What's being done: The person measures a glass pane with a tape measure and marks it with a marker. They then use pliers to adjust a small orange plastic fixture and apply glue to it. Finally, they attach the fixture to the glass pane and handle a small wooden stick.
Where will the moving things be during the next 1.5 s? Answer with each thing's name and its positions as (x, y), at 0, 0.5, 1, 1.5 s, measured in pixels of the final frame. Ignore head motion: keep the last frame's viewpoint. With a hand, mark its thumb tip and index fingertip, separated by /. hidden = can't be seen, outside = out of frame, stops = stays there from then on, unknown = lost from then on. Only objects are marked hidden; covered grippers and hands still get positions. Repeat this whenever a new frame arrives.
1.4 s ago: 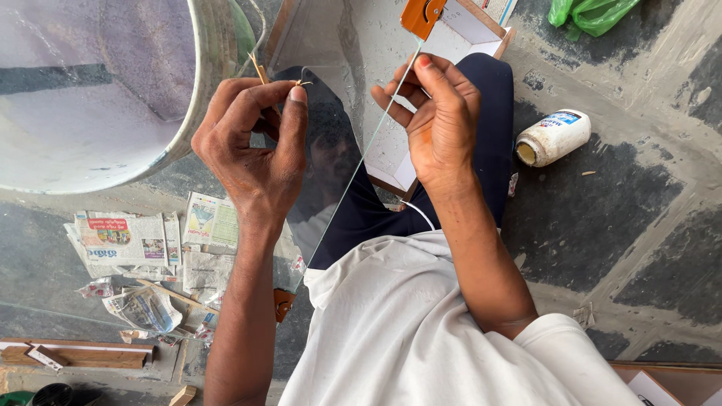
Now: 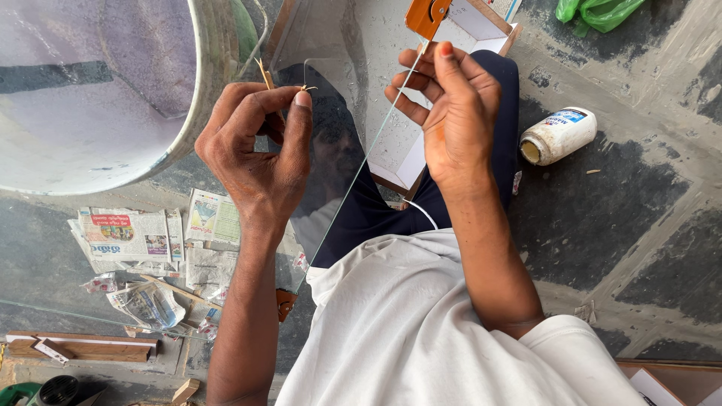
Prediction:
right hand: (442, 54)/(424, 55) (430, 55)/(419, 54) (428, 54)/(415, 51) (446, 61)/(429, 49)

